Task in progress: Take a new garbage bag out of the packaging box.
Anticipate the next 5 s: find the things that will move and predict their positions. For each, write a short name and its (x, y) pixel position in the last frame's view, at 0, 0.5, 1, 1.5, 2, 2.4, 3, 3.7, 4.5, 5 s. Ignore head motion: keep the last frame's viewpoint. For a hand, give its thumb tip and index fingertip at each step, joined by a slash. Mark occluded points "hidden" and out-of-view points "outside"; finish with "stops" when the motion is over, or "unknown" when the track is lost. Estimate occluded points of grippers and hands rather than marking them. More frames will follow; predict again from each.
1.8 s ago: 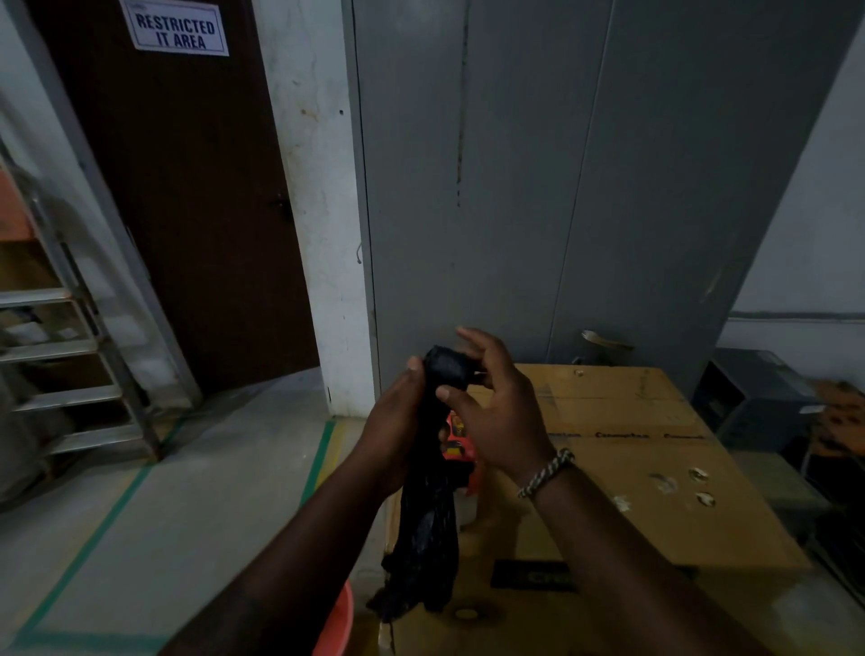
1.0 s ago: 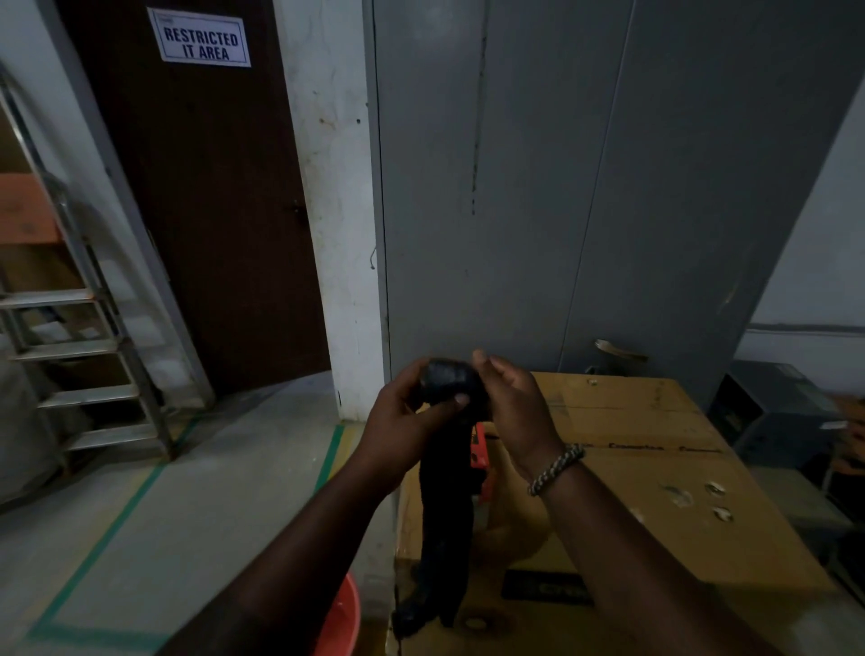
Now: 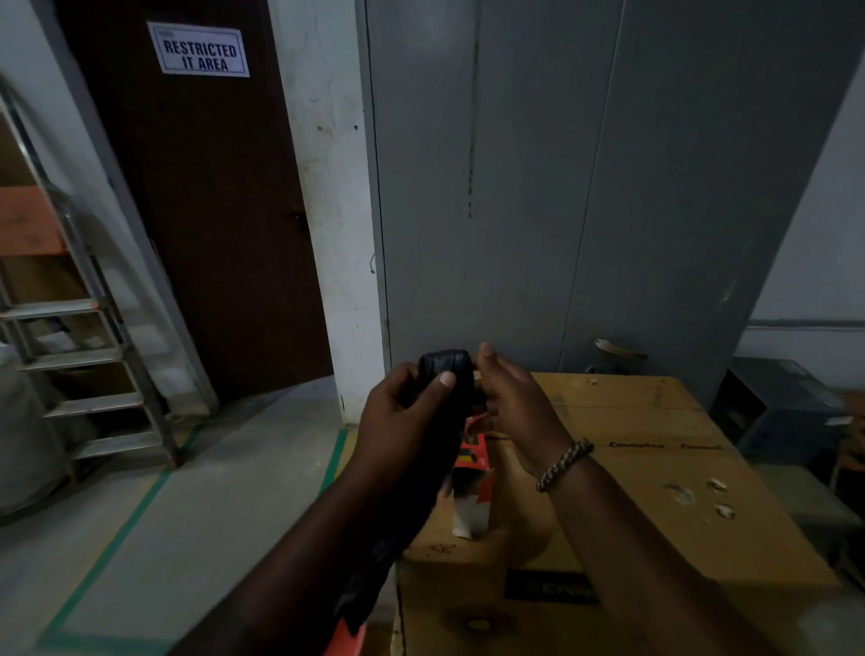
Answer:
black garbage bag: (426, 467) (409, 438) (400, 442) (402, 469) (420, 479) (408, 461) (421, 443) (384, 430) (439, 417) (455, 402)
left hand: (449, 378)/(450, 377) (384, 355)/(439, 382) (394, 359)/(406, 369) (413, 382)/(421, 379) (426, 383)/(429, 361) (387, 355)/(407, 351) (412, 364)/(409, 372) (344, 336)/(353, 341) (378, 399)/(378, 386) (410, 384)/(425, 378)
right hand: (477, 346)/(452, 360) (432, 376)/(426, 363) (423, 364)/(419, 363) (438, 348)/(449, 332) (437, 359)/(443, 353) (434, 393)/(427, 387) (455, 356)/(460, 359) (446, 376)/(440, 372) (505, 358)/(515, 295) (552, 332)/(520, 318)

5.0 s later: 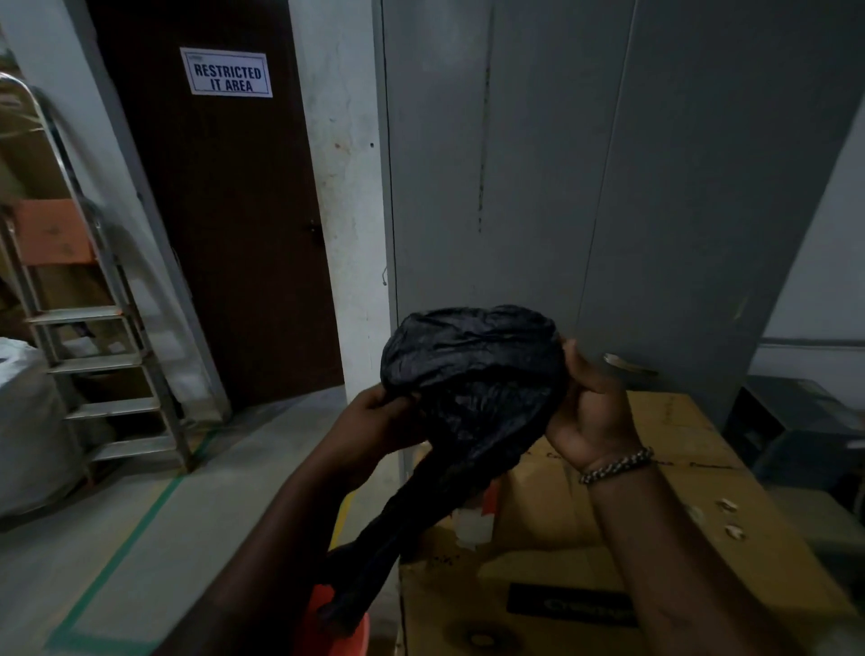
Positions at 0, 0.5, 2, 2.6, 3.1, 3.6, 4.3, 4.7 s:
black garbage bag: (459, 413) (444, 410) (441, 386) (419, 385) (407, 387) (412, 368) (366, 371) (319, 388)
left hand: (417, 394)/(431, 389) (377, 345)/(387, 364) (352, 365)/(356, 345) (341, 390)/(341, 330) (283, 343)/(302, 335) (289, 362)/(292, 334) (259, 374)/(252, 331) (186, 342)/(222, 353)
right hand: (555, 346)/(525, 331) (581, 342)/(557, 336) (563, 346)/(557, 336) (544, 362)/(573, 307) (577, 325)/(574, 322) (555, 333)/(554, 315) (505, 328)/(498, 309) (439, 348)/(470, 305)

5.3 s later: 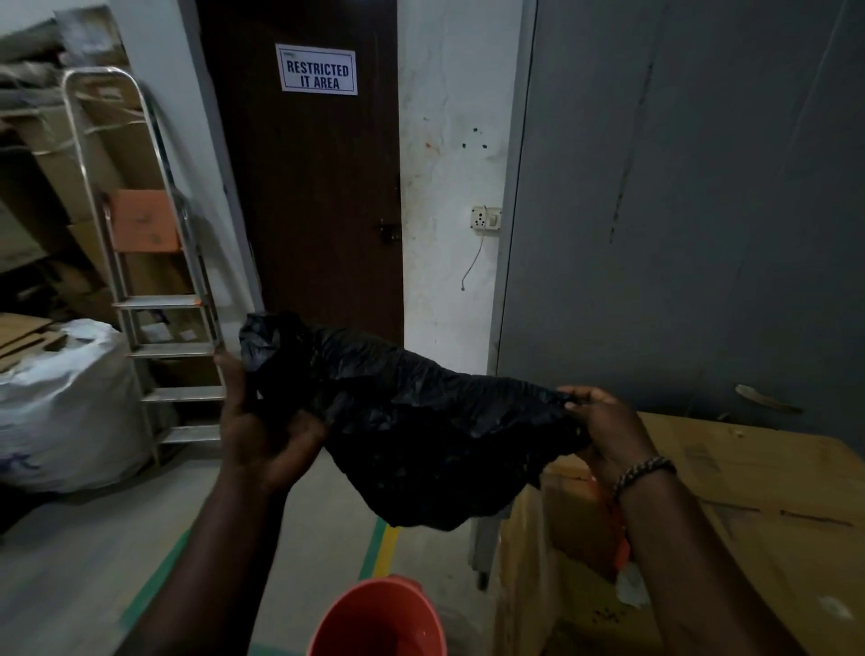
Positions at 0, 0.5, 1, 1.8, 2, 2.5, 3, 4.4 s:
black garbage bag: (419, 426) (458, 496) (407, 501) (435, 487) (429, 488) (369, 517) (324, 468) (300, 455)
left hand: (264, 359)/(327, 355) (392, 407)/(401, 418) (434, 418)/(426, 427) (322, 396)/(331, 403) (264, 395)/(270, 382) (215, 407)/(231, 386) (242, 419)/(269, 394) (183, 408)/(186, 341)
right hand: (567, 410)/(553, 397) (500, 435)/(486, 420) (479, 446)/(480, 450) (525, 423)/(527, 405) (527, 436)/(525, 410) (513, 492)/(490, 494) (447, 471)/(443, 446) (452, 521)/(452, 501)

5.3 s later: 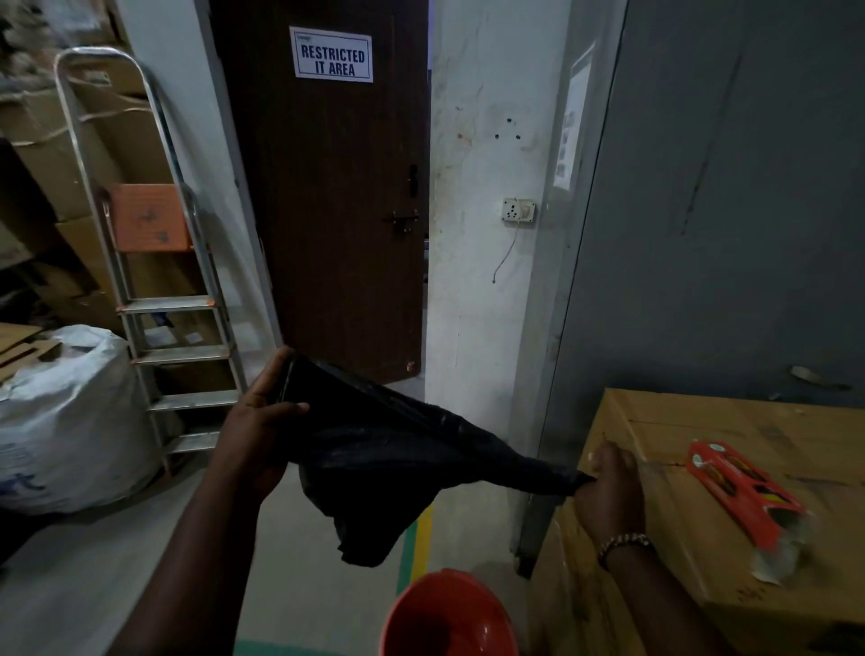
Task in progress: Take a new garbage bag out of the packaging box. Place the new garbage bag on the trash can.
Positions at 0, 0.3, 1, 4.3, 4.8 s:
black garbage bag: (392, 453) (389, 455) (472, 513) (476, 545) (468, 567)
left hand: (305, 411)/(295, 348) (318, 417)/(307, 345) (334, 461)/(338, 396) (413, 475)/(431, 491) (380, 488)/(399, 504)
right hand: (592, 489)/(591, 465) (564, 522)/(542, 518) (610, 476)/(605, 461) unknown

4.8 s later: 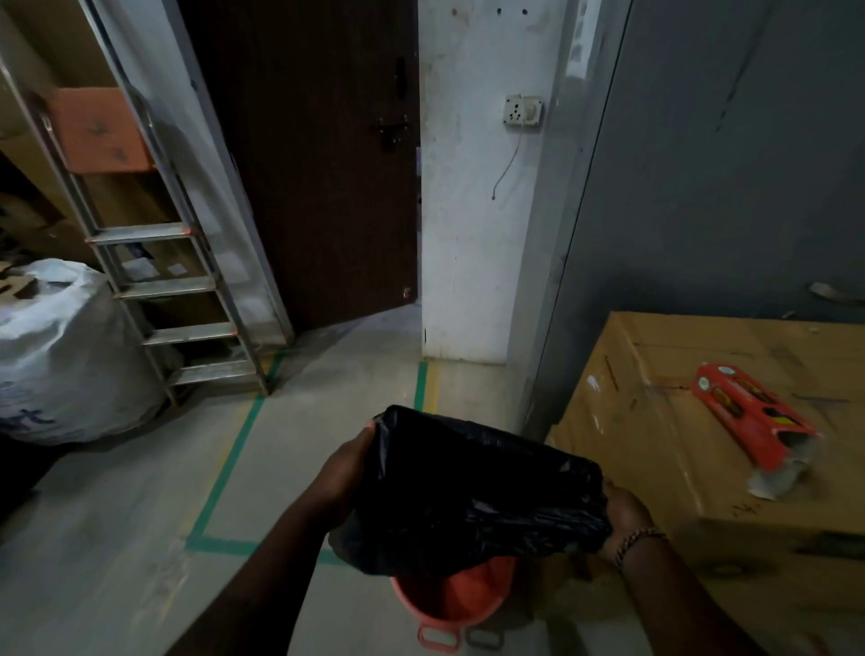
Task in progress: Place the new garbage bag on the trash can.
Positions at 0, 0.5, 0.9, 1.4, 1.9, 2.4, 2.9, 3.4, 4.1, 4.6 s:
black garbage bag: (466, 494) (463, 523) (460, 508) (457, 496) (464, 512) (464, 553) (458, 563) (445, 565) (441, 566) (436, 568)
left hand: (375, 422)/(396, 437) (385, 441)/(405, 463) (385, 447)/(407, 460) (385, 453)/(404, 461) (428, 490)/(440, 496) (433, 541)/(442, 543) (423, 550)/(424, 549) (410, 566)/(406, 560) (397, 564)/(405, 566) (384, 567)/(388, 575)

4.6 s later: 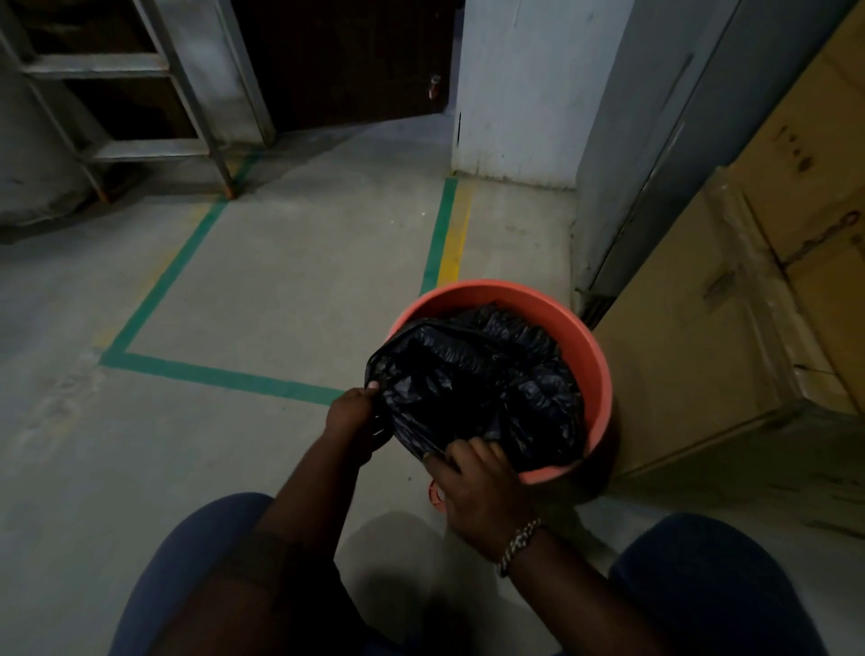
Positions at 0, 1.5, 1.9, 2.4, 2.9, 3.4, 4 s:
black garbage bag: (473, 388) (479, 386) (502, 376) (498, 328) (505, 332) stops
red plastic bucket: (497, 390) (496, 380) (515, 380) (490, 388) (497, 385) stops
left hand: (378, 383)/(384, 397) (375, 396)/(384, 396) (408, 336)/(430, 362) (427, 341)/(454, 350) (441, 345)/(462, 350) (427, 346)/(463, 355) (420, 355)/(434, 358)
right hand: (446, 482)/(433, 460) (485, 495)/(486, 495) (500, 460)/(516, 477) (497, 384)/(500, 359) (569, 364)/(559, 372) (576, 382)/(578, 371) (578, 363)/(573, 358)

